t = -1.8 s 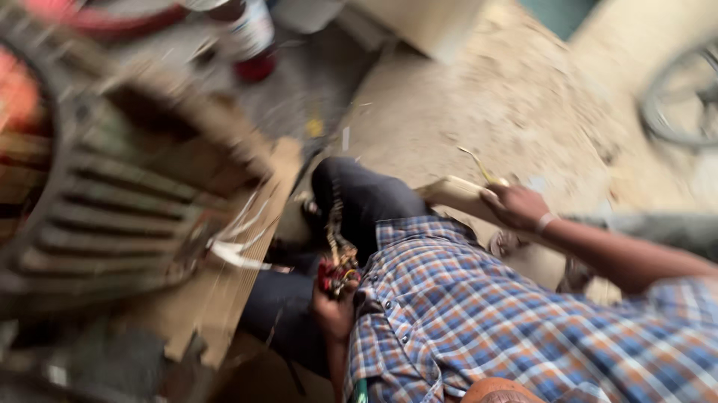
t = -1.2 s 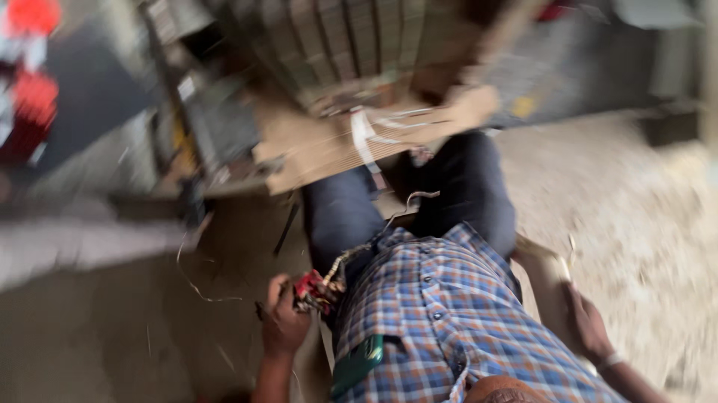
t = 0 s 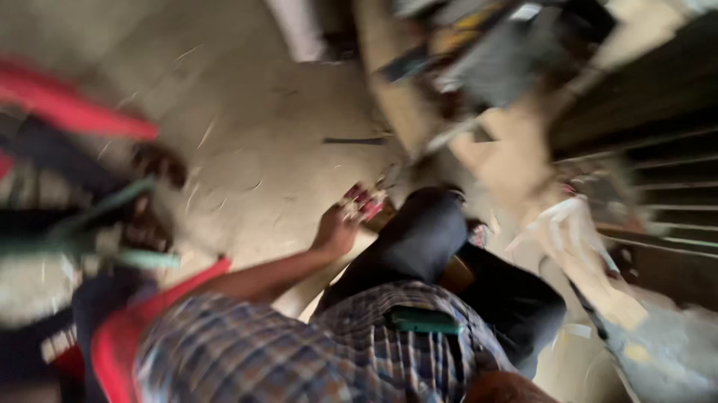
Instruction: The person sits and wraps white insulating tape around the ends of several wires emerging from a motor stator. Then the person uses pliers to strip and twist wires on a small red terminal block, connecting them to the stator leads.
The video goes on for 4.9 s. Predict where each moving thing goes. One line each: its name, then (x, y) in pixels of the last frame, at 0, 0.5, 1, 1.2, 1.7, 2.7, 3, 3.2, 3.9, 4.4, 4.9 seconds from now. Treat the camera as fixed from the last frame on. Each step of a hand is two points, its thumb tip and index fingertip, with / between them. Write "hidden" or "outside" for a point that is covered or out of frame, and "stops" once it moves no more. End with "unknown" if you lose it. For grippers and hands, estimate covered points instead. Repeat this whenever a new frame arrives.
red terminal block with wires: (363, 203) (405, 181) (447, 247) (440, 247) (479, 260) (486, 309) (486, 309) (482, 305) (502, 273) (484, 295) (484, 288)
left hand: (354, 217)/(364, 203) (387, 196)/(387, 175) (430, 238)/(433, 212) (400, 234)/(401, 205) (131, 283)/(97, 280) (442, 285)/(465, 279) (444, 295)/(468, 277) (466, 300)/(494, 288) (144, 217)/(140, 214) (443, 274)/(457, 255) (458, 279)/(471, 269)
right hand: (531, 280)/(527, 257) (477, 317)/(464, 261) (484, 267)/(455, 239) (474, 256)/(460, 243) (511, 268)/(489, 258) (513, 326)/(495, 303) (510, 329)/(499, 309) (510, 326)/(496, 302) (523, 283)/(508, 268) (513, 305)/(491, 280) (511, 301)/(497, 281)

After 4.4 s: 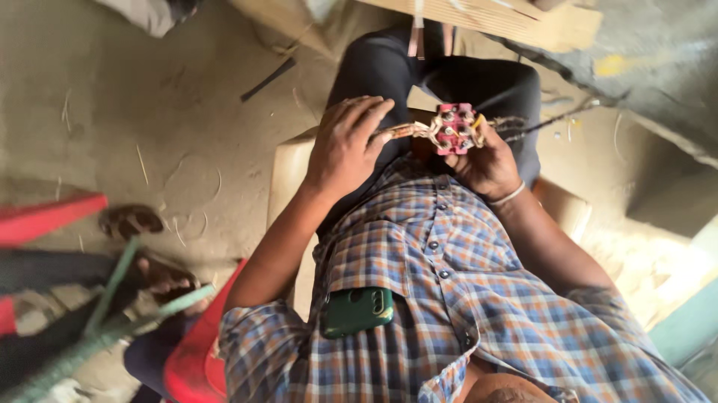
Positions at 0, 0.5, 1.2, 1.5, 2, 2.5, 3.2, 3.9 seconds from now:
red terminal block with wires: (453, 129) (449, 122) (459, 117) (462, 107) (462, 107) (445, 125) (445, 121) (439, 127)
left hand: (386, 132)/(386, 102) (409, 128)/(412, 108) (427, 133)/(434, 119) (434, 113)/(444, 97) (436, 127)/(439, 117) (436, 159)/(428, 132) (441, 138)/(438, 115) (440, 148)/(444, 120)
right hand: (485, 118)/(453, 109) (481, 115)/(458, 106) (479, 113)/(464, 108) (489, 94)/(469, 92) (484, 106)/(466, 92) (478, 113)/(452, 111) (477, 114)/(444, 111) (465, 117)/(441, 115)

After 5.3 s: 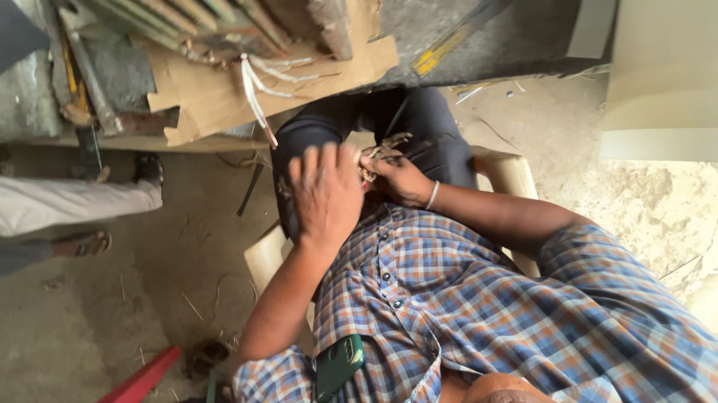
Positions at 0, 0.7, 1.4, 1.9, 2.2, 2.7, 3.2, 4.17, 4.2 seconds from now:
red terminal block with wires: (366, 170) (337, 176) (337, 196) (354, 168) (332, 200) (280, 174) (291, 175) (301, 157) (300, 156)
left hand: (363, 161)/(357, 146) (581, 147)/(584, 78) (457, 193)/(476, 174) (353, 170)/(328, 130) (304, 230)/(331, 164) (232, 178)/(275, 133) (249, 174)/(286, 142) (283, 155)/(263, 133) (279, 155)/(265, 130)
right hand: (366, 159)/(356, 155) (353, 168)/(345, 169) (353, 184)/(349, 192) (377, 153)/(362, 158) (325, 170)/(325, 158) (312, 157)/(312, 151) (305, 166)/(316, 157) (306, 130)/(312, 125) (307, 130)/(314, 124)

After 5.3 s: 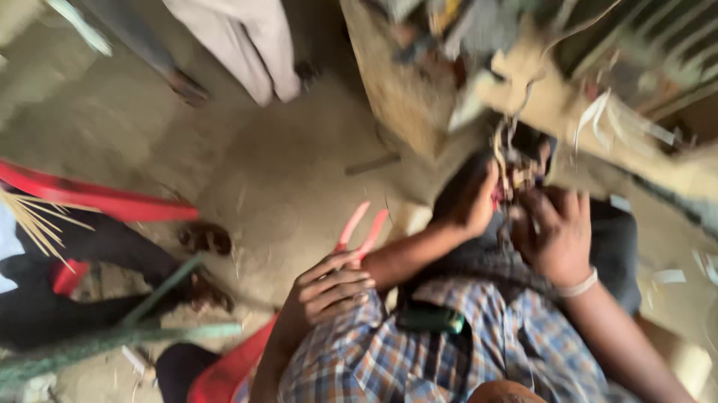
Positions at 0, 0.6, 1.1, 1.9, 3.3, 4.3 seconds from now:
red terminal block with wires: (512, 187) (498, 166) (489, 173) (526, 182) (510, 189) (518, 190)
red-handled pliers: (357, 241) (374, 260) (566, 226) (572, 249) (572, 256) (576, 255)
left hand: (491, 155)/(521, 167) (355, 297)/(365, 278) (472, 169)/(492, 146) (520, 190)/(542, 176) (504, 177)/(514, 180) (510, 180)/(536, 178)
right hand: (514, 211)/(521, 192) (391, 250)/(362, 230) (554, 262)/(538, 263) (597, 286)/(558, 280) (592, 291)/(550, 296) (585, 283)/(546, 280)

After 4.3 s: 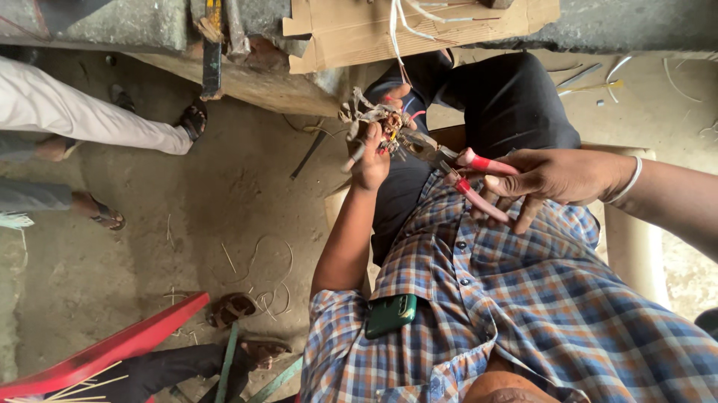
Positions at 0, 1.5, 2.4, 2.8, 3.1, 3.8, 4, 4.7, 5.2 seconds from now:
red terminal block with wires: (390, 127) (398, 127) (404, 128) (397, 144) (417, 141) (433, 149) (432, 149) (435, 149) (444, 138)
red-handled pliers: (454, 167) (458, 179) (472, 130) outside outside outside stops
left hand: (375, 124)/(398, 103) (381, 125)/(400, 95) (386, 110)/(408, 104) (369, 128)/(400, 115) (390, 126)/(421, 117) (405, 117)/(456, 119) (406, 117)/(451, 121) (410, 117)/(450, 120) (416, 112)/(452, 106)
right hand: (486, 178)/(466, 187) (498, 190)/(476, 195) (500, 140)/(485, 98) (686, 59)/outside unknown

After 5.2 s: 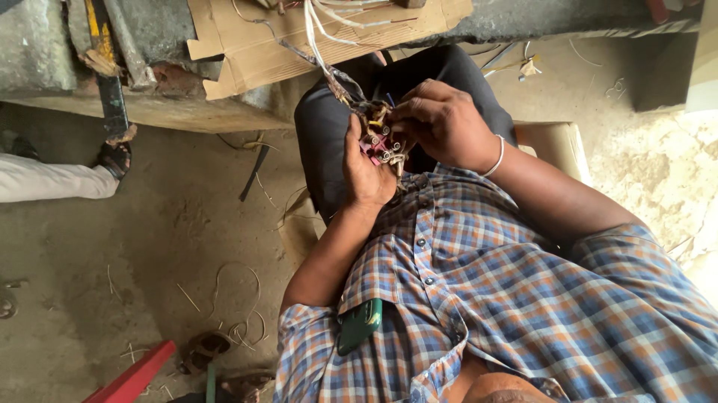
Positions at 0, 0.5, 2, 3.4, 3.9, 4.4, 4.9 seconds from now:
red terminal block with wires: (379, 140) (364, 185) (428, 67) (426, 88) (425, 100) (423, 98) (431, 103)
left hand: (348, 119)/(381, 107) (334, 171)/(354, 149) (393, 55)/(427, 30) (394, 72)/(425, 55) (397, 85)/(416, 70) (396, 89)/(422, 69) (410, 83)/(434, 66)
right hand: (395, 132)/(394, 116) (384, 173)/(371, 164) outside outside (443, 89)/(442, 69) (460, 81)/(465, 72) (471, 72)/(491, 58)

